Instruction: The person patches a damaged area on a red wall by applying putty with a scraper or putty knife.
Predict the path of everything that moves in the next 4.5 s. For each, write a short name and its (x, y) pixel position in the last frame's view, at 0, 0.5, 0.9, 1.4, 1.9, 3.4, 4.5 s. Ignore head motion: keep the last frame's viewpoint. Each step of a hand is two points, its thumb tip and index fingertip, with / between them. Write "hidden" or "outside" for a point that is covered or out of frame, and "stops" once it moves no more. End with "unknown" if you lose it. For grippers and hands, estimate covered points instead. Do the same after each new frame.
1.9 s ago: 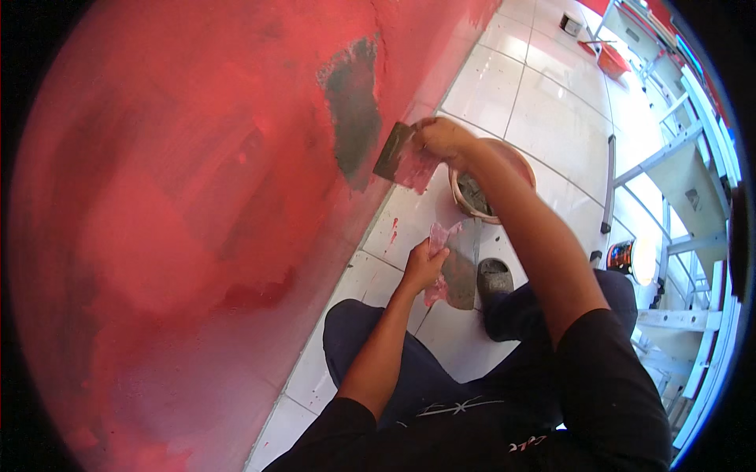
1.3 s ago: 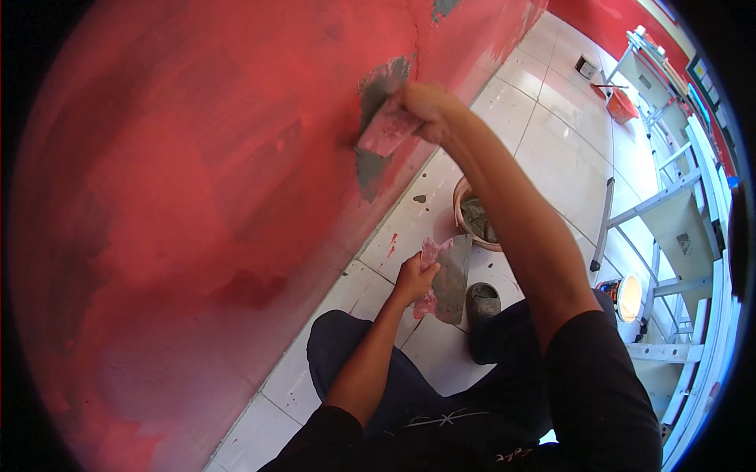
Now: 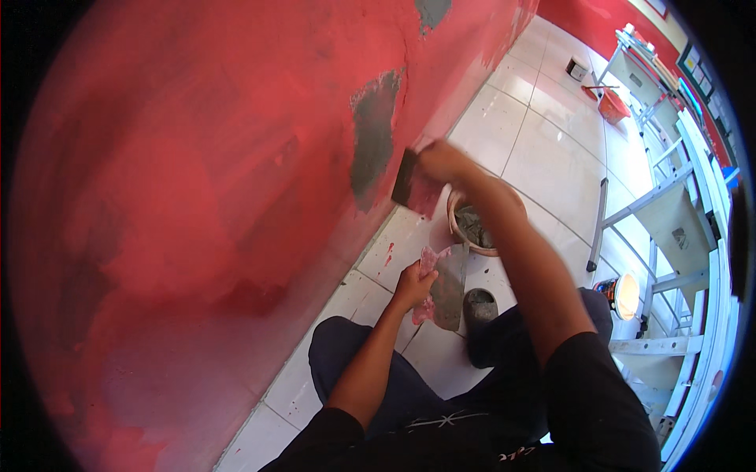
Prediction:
small rectangular pink scraper: (417, 183) (391, 133) (508, 149) (480, 206) (514, 203) (368, 234) (396, 223)
wide flared pink scraper: (442, 287) (434, 299) (445, 269) (460, 251) (444, 234) (424, 287) (439, 278)
left hand: (436, 273)/(431, 266) (426, 284)/(423, 276) (427, 257)/(429, 251) (441, 231)/(446, 224) (414, 226)/(424, 218) (421, 268)/(420, 263) (427, 262)/(426, 256)
right hand: (422, 159)/(419, 165) (399, 111)/(390, 109) (529, 142)/(513, 126) (511, 222)/(494, 212) (528, 214)/(518, 209) (380, 217)/(375, 213) (405, 207)/(396, 202)

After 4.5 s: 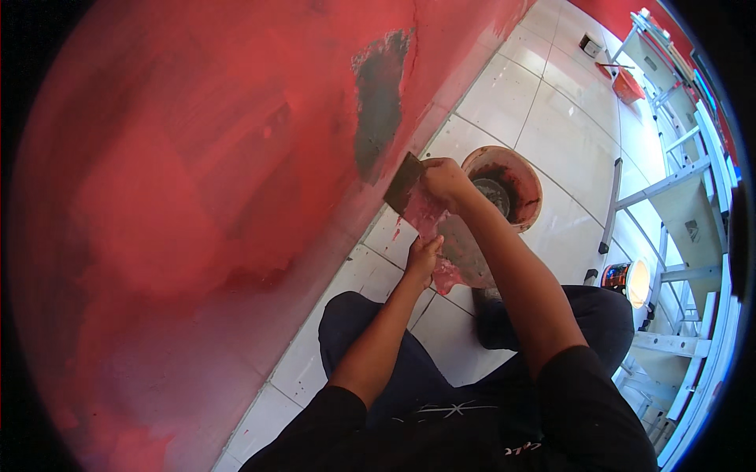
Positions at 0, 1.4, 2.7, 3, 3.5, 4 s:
small rectangular pink scraper: (415, 195) (489, 195) (500, 226) (505, 209) (416, 169) (430, 173)
wide flared pink scraper: (458, 256) (469, 247) (447, 227) (462, 247) (452, 272) (446, 269)
left hand: (447, 238)/(446, 231) (445, 218)/(456, 206) (426, 227)/(429, 224) (447, 244)/(449, 233) (448, 255)/(443, 243) (443, 252)/(441, 241)
right hand: (426, 177)/(415, 171) (520, 217)/(492, 203) (521, 227)/(512, 205) (528, 209)/(516, 182) (425, 153)/(418, 147) (439, 148)/(430, 153)

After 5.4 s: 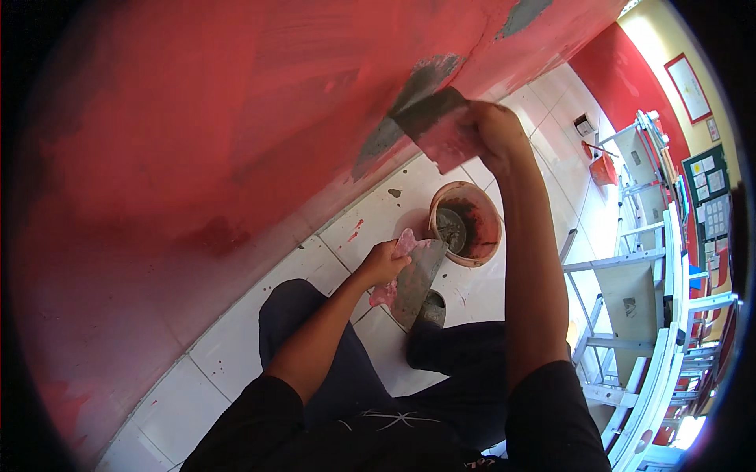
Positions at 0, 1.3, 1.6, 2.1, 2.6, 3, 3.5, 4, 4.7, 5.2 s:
small rectangular pink scraper: (439, 129) (443, 134) (445, 154) (415, 169) (461, 117) (421, 169) (436, 184) (478, 136) (485, 225) (495, 257)
wide flared pink scraper: (410, 277) (428, 265) (430, 273) (430, 268) (438, 266) (427, 283) (430, 275) (431, 257) (446, 241) (431, 213)
left hand: (408, 258)/(407, 250) (427, 248)/(426, 242) (429, 254)/(429, 246) (426, 256)/(425, 247) (437, 251)/(436, 243) (430, 261)/(429, 254) (430, 256)/(429, 249) (425, 239)/(426, 232) (430, 219)/(439, 215) (411, 206)/(411, 197)
right hand: (458, 116)/(448, 113) (469, 129)/(462, 126) (454, 148)/(453, 139) (419, 192)/(424, 166) (484, 100)/(479, 100) (434, 153)/(428, 156) (446, 164)/(440, 162) (504, 134)/(497, 122) (503, 247)/(493, 236) (514, 248)/(506, 240)

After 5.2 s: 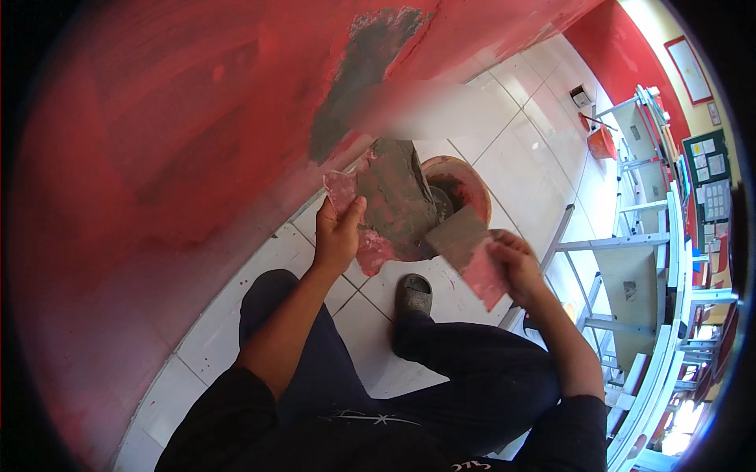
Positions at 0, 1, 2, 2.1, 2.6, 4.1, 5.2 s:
small rectangular pink scraper: (470, 255) (580, 172) (512, 231) (522, 227) (549, 186) hidden hidden
wide flared pink scraper: (386, 205) (384, 213) (475, 212) (481, 206) (501, 211) hidden hidden
left hand: (360, 199)/(361, 187) (371, 208)/(369, 202) (451, 199)/(455, 198) (465, 198)/(465, 197) (481, 209)/(484, 200) unknown
right hand: (494, 244)/(484, 233) (577, 189)/(589, 181) (525, 234)/(522, 226) (532, 230)/(527, 223) (562, 191)/(558, 176) unknown

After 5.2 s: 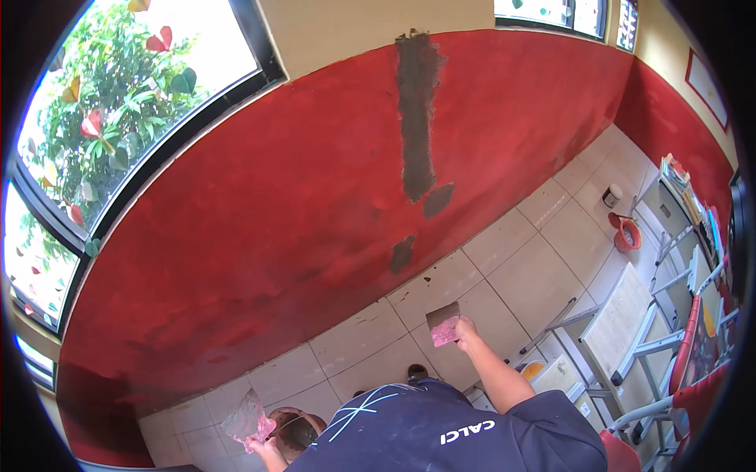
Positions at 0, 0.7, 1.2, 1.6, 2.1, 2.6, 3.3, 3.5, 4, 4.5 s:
small rectangular pink scraper: (444, 324) (381, 359) (359, 356) (384, 369) (372, 391) (341, 370) (173, 378) (136, 395) (116, 430) (115, 432)
wide flared pink scraper: (248, 421) (253, 432) (254, 435) (257, 436) (250, 445) (229, 441) (159, 448) (146, 452) (128, 461) (121, 463)
round orange putty bucket: (295, 433) (288, 439) (284, 442) (287, 440) (282, 453) (260, 447) (192, 456) (178, 461) outside outside
left hand: (246, 434)/(249, 429) (248, 445)/(254, 438) (249, 445)/(255, 440) (253, 447)/(258, 442) (248, 456)/(251, 453) (226, 454)/(229, 449) (162, 461)/(163, 457) (149, 463)/(151, 460) (130, 469)/(131, 467) (123, 471)/(123, 470)
right hand: (452, 324)/(450, 317) (387, 365)/(385, 347) (365, 363)/(367, 349) (387, 372)/(392, 358) (376, 397)/(374, 380) (346, 374)/(341, 364) (175, 375)/(168, 371) (138, 392)/(132, 387) (116, 429)/(113, 426) (114, 431)/(112, 427)

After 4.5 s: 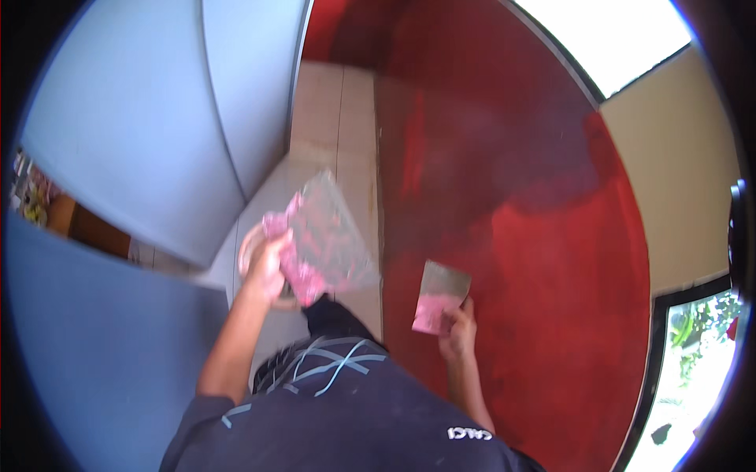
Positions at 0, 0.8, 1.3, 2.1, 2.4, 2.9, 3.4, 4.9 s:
small rectangular pink scraper: (441, 299) (415, 117) (406, 71) (397, 41) (400, 38) (404, 31) (398, 30) (399, 47)
wide flared pink scraper: (321, 240) (356, 105) (376, 57) (367, 32) (372, 32) (381, 32) (373, 40) (393, 56)
round orange putty bucket: (279, 264) (327, 112) (361, 61) (350, 38) (356, 36) (368, 32) (363, 40) (386, 50)
left hand: (288, 235)/(293, 226) (339, 98)/(341, 102) (366, 52)/(369, 56) (359, 29)/(362, 33) (365, 28)/(366, 33) (374, 28)/(376, 31) (367, 37)/(369, 40) (393, 55)/(393, 55)
right hand: (449, 312)/(455, 292) (419, 119)/(424, 116) (410, 71)/(412, 72) (401, 39)/(402, 41) (402, 36)/(402, 38) (407, 30)/(409, 30) (398, 28)/(401, 30) (399, 45)/(401, 49)

